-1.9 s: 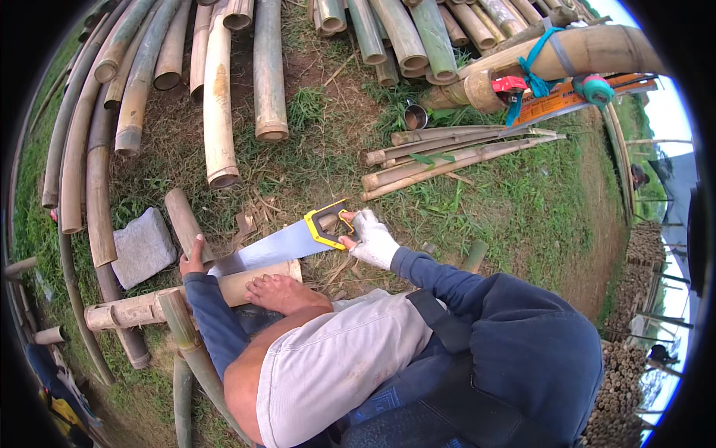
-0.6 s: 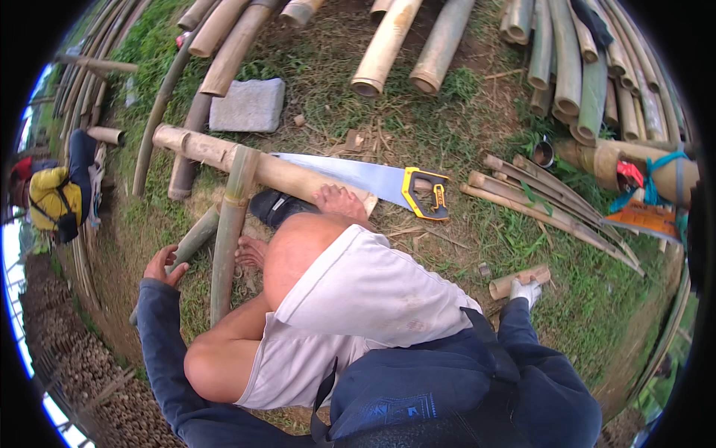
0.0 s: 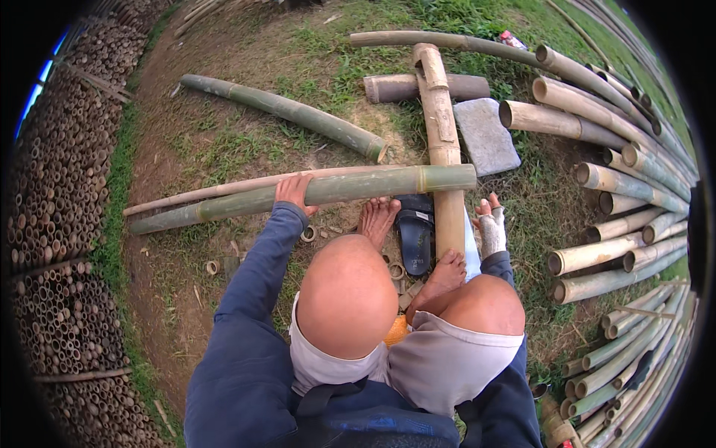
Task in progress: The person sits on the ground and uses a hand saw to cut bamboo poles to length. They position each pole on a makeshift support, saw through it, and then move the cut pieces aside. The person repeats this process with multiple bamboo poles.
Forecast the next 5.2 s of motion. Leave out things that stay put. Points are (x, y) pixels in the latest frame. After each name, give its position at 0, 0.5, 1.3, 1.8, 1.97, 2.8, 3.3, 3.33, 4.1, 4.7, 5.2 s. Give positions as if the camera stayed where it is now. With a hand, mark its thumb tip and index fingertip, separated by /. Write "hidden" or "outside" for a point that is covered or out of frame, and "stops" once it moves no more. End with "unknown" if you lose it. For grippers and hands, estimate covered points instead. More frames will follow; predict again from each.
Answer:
green and tan bamboo pole: (302, 193) (273, 193) (240, 298) (249, 353) (253, 356) (238, 357) (238, 348) (239, 350) (224, 306) stops
green bamboo pole: (289, 110) (289, 110) (289, 110) (289, 110) (289, 110) (289, 110) (289, 110) (289, 110) (289, 110) (282, 109) (299, 132)
left hand: (318, 208)/(311, 174) (244, 194)/(264, 197) (201, 324)/(224, 312) (248, 411)/(266, 399) (252, 411)/(264, 397) (248, 374)/(233, 381) (249, 365)/(229, 366) (249, 365)/(230, 367) (246, 302)/(240, 295) (358, 127)/(334, 144) (361, 159)/(367, 161)
right hand: (482, 203)/(488, 196) (483, 166)/(478, 167) (388, 89)/(398, 93) (245, 215)/(244, 204) (257, 210)/(250, 199) (517, 167)/(512, 155) (508, 207)/(506, 192) (507, 209)/(505, 194) (474, 239)/(469, 220) (433, 255)/(435, 236) (438, 239)/(443, 227)

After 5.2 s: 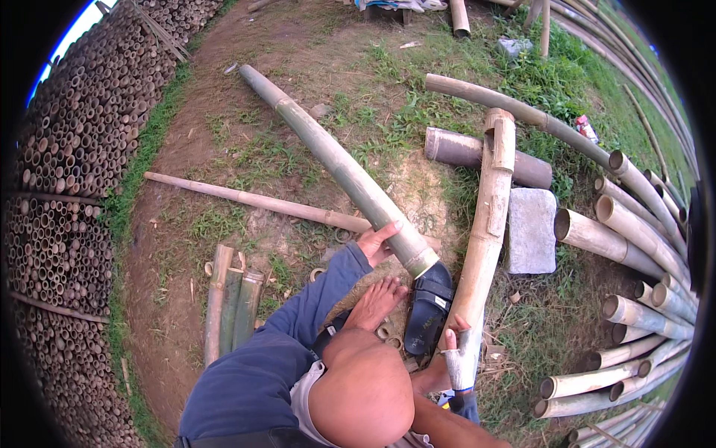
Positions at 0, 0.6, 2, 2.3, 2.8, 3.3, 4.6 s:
green bamboo pole: (341, 166) (520, 348) outside outside outside outside outside
left hand: (397, 223)/(403, 223) (306, 190)/(341, 199) outside/(586, 447) outside/(566, 433) (504, 375)/(535, 363) (358, 230)/(369, 204) (490, 339)/(513, 335)
right hand: (447, 331)/(456, 317) (495, 371)/(497, 361) (432, 436)/(435, 425) outside/(468, 445) outside unknown

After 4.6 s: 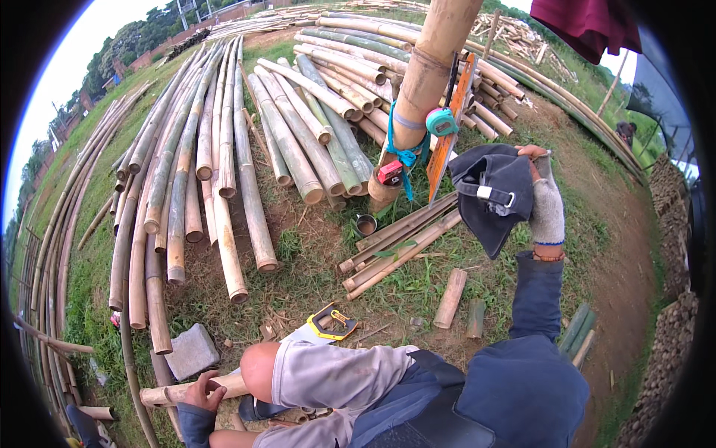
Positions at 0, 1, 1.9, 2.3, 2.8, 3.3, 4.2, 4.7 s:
dark cap: (492, 193) (478, 98) (462, 109) (459, 119) stops
long tan bamboo pole: (140, 190) (140, 190) (140, 190) (140, 190) (140, 190) (124, 241) (137, 239) (137, 239)
left hand: (224, 391)/(215, 375) (221, 410)/(210, 393) (230, 425)/(215, 410) (234, 433)/(218, 416) (244, 429)/(234, 413) (145, 235)/(141, 238) (185, 246)/(174, 255) (192, 246)/(181, 264)
right hand: (521, 174)/(520, 147) (505, 81)/(508, 73) (465, 67)/(481, 49) (301, 272)/(293, 255) (255, 230)/(267, 208) stops

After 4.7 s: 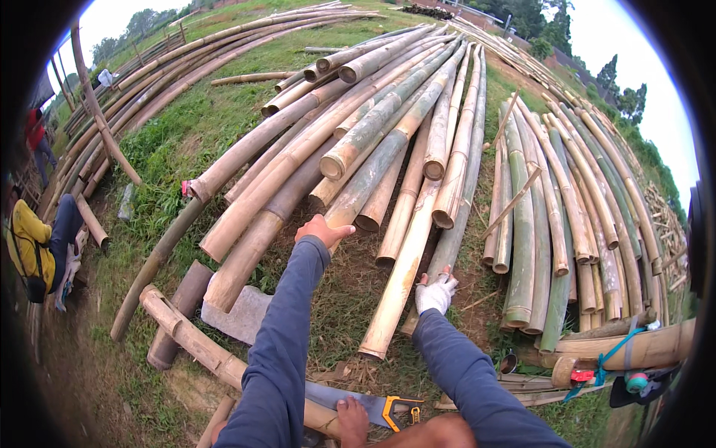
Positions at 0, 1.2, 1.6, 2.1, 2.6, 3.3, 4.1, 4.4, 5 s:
thin tan bamboo stick: (218, 420) (218, 420) (218, 420) (218, 420) (218, 420) (218, 420) (218, 420) outside outside
long tan bamboo pole: (291, 155) (258, 204) (239, 205) (220, 284) (184, 310) (188, 352) (172, 418) stops
left hand: (355, 231)/(319, 225) (248, 247)/(219, 237) (198, 297)/(172, 280) outside (191, 365)/(160, 329) outside (201, 443)/(181, 436) (221, 440)/(207, 432) outside
right hand: (425, 277)/(452, 266) (431, 274)/(456, 264) (431, 275)/(456, 265) (433, 268)/(458, 260) (414, 337)/(429, 322) (317, 413)/(305, 398) (284, 423)/(268, 411) (276, 432)/(255, 424) (257, 444)/(232, 440)

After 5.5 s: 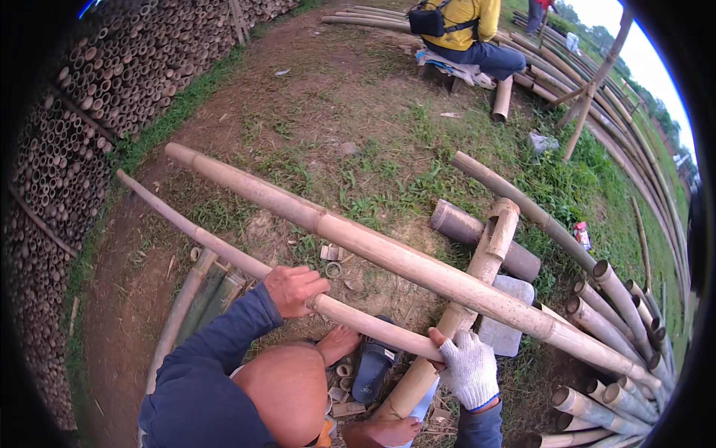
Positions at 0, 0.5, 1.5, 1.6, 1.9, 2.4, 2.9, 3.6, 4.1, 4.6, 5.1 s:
hand saw with yellow handle: (425, 403) (425, 403) (425, 403) (425, 403) (425, 403) (425, 403) (425, 403) (425, 403) (425, 403) (425, 403) (428, 439)
thin tan bamboo stick: (263, 271) (297, 235) (454, 280) (454, 279) (338, 232) (434, 273) (456, 287) (343, 259) (289, 295) (372, 377) (372, 377)
long tan bamboo pole: (431, 274) (431, 274) (544, 328) (542, 326) (474, 292) (517, 316) (533, 320) (479, 318) (451, 303) (477, 316) (470, 317)
left hand: (317, 302)/(323, 288) (377, 292)/(407, 263) (420, 290)/(447, 259) (424, 295)/(450, 262) (429, 302)/(456, 266) (423, 296)/(450, 265) (400, 284)/(430, 252) (329, 276)/(350, 243) (330, 309)/(343, 299) (458, 331)/(487, 301) (440, 333)/(469, 299)
right hand: (437, 363)/(435, 332) (496, 347)/(498, 311) (554, 354)/(576, 345) (537, 359)/(555, 353) (535, 354)/(538, 346) (424, 367)/(437, 355) (396, 366)/(410, 352) (418, 440)/(432, 440) (373, 413)/(389, 408) outside outside

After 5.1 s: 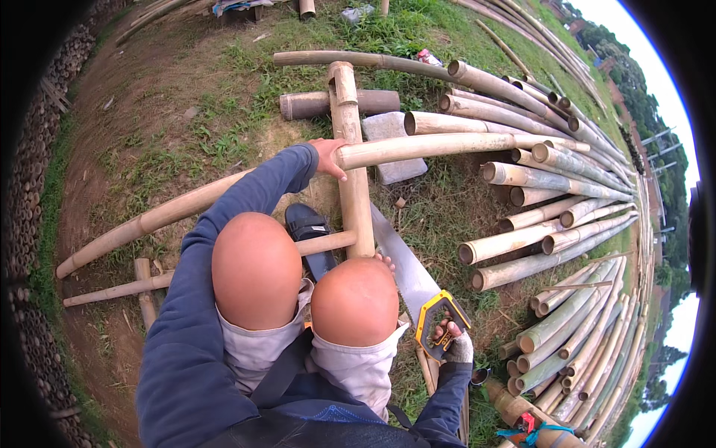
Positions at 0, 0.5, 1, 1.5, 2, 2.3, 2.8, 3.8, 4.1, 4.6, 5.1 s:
hand saw with yellow handle: (412, 278) (474, 239) (374, 185) (388, 224) (375, 182) (379, 195) (385, 221) (387, 221) (363, 148) (383, 252) (376, 260)
long tan bamboo pole: (358, 156) (342, 157) (351, 155) (351, 158) (349, 157) (350, 158) (351, 157) (347, 163) (347, 158) (231, 188) (220, 195)
left hand: (342, 181)/(348, 145) (315, 173)/(330, 134) (344, 176)/(354, 142) (342, 175)/(354, 144) (337, 171)/(342, 144) (338, 173)/(339, 147) (339, 174)/(338, 147) (342, 179)/(338, 155) (343, 176)/(339, 151) (340, 180)/(340, 151) (331, 181)/(332, 153)
right hand: (450, 325)/(448, 317) (481, 351)/(493, 336) (378, 249)/(394, 235) (398, 313)/(412, 298) (381, 251)/(393, 232) (386, 263)/(399, 245) (396, 297)/(412, 276) (400, 311)/(417, 288) (372, 213)/(385, 191) (387, 313)/(405, 286) (381, 324)/(398, 297)

